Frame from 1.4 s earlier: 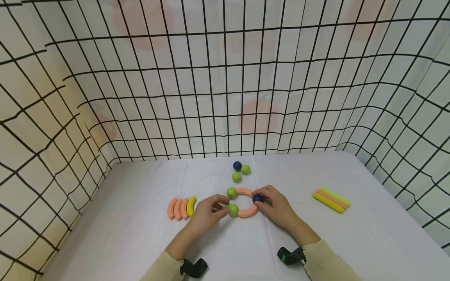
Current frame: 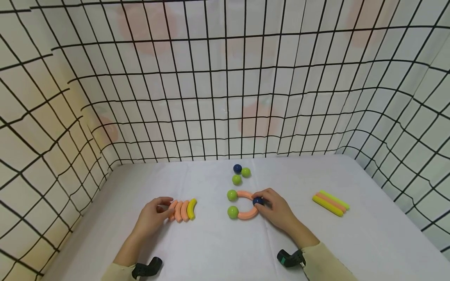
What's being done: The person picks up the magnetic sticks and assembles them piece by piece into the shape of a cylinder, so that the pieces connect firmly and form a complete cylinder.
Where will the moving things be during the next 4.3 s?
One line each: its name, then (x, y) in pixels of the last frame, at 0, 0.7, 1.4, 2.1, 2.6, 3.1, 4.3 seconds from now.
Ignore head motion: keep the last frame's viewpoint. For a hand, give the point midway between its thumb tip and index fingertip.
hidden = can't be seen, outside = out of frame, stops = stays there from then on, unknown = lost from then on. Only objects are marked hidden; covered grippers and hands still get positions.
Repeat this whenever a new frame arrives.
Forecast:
pink curved magnetic stick: (172, 210) (171, 207) (166, 203) (178, 193) (203, 194) (219, 199) (222, 204)
left hand: (177, 204) (175, 205) (173, 200) (185, 188) (207, 188) (222, 193) (228, 198)
right hand: (257, 200) (257, 200) (257, 201) (257, 200) (257, 201) (257, 201) (234, 194)

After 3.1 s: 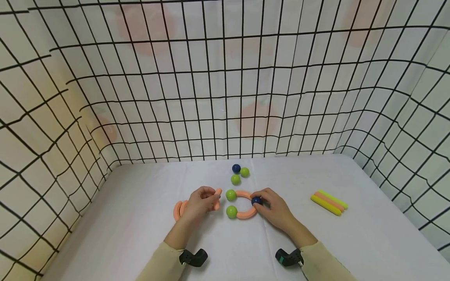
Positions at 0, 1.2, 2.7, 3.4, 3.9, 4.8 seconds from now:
pink curved magnetic stick: (217, 199) (221, 204) (223, 207) stops
left hand: (221, 193) (227, 198) (227, 204) (228, 210) (230, 209) (229, 205)
right hand: (255, 200) (233, 194) (234, 210) (234, 211) (233, 215) (254, 202)

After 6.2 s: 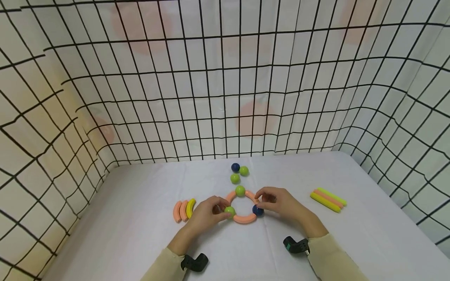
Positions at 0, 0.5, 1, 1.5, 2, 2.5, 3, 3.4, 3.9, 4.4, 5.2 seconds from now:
green straight magnetic stick: (333, 196) (333, 196) (333, 196) (323, 190) (323, 189) (327, 180) (323, 180) (304, 178) (281, 180) (257, 179) (240, 178)
right hand: (260, 201) (301, 173) (324, 182) (325, 186) (326, 186) (329, 176) (324, 169) (307, 169) (284, 172) (259, 173) (243, 171)

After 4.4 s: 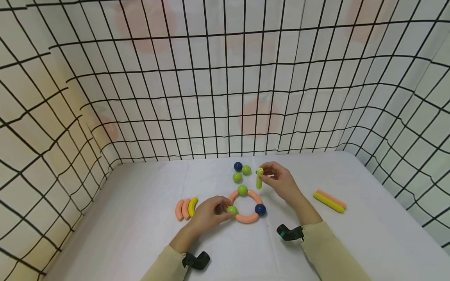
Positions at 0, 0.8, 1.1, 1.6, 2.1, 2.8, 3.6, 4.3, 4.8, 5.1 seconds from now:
green straight magnetic stick: (259, 179) (243, 177) stops
pink straight magnetic stick: (332, 199) (332, 199) (332, 199) (332, 199) (332, 199) (332, 199) (332, 199) (324, 194) (320, 192) (322, 191)
right hand: (262, 172) (246, 170) (245, 177) (244, 184) (244, 184) (245, 182) (280, 177) (320, 180) (322, 187) (322, 187)

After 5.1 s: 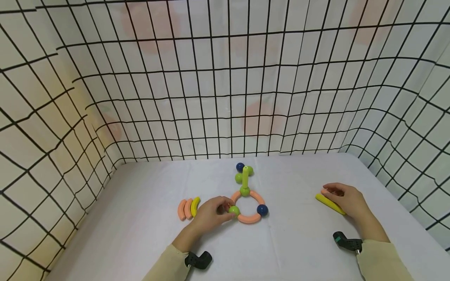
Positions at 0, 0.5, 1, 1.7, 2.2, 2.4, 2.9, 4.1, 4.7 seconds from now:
pink straight magnetic stick: (326, 192) (330, 187) (328, 187) (305, 185) (283, 189) (276, 192) (264, 198) stops
right hand: (325, 188) (329, 182) (327, 174) (307, 176) (286, 181) (278, 184) (267, 190) (265, 205) (270, 200)

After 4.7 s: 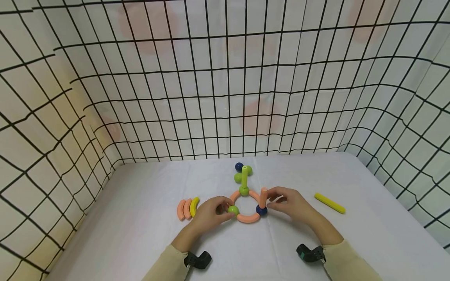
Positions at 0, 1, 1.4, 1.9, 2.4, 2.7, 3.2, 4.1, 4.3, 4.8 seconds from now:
green magnetic ball: (233, 211) (233, 211) (233, 211) (236, 213) (241, 215) (244, 217) (244, 218) (250, 217) stops
pink curved magnetic stick: (234, 196) (234, 196) (234, 196) (234, 197) (232, 201) (233, 202) (233, 208) (237, 214) stops
green straight magnetic stick: (245, 177) (245, 177) (245, 177) (243, 178) (235, 178) (235, 180) (235, 180) (230, 184) stops
pink straight magnetic stick: (263, 198) (264, 198) (264, 198) (265, 197) (264, 188) (264, 188) (264, 188) (259, 182) stops
yellow straight magnetic stick: (330, 203) (330, 203) (320, 198) (320, 198) (318, 199) (309, 195) (300, 193) (267, 196) (257, 200) (249, 203)
right hand: (269, 199) (318, 189) (317, 197) (314, 195) (310, 189) (307, 184) (296, 183) (269, 190) (259, 194) (252, 197)

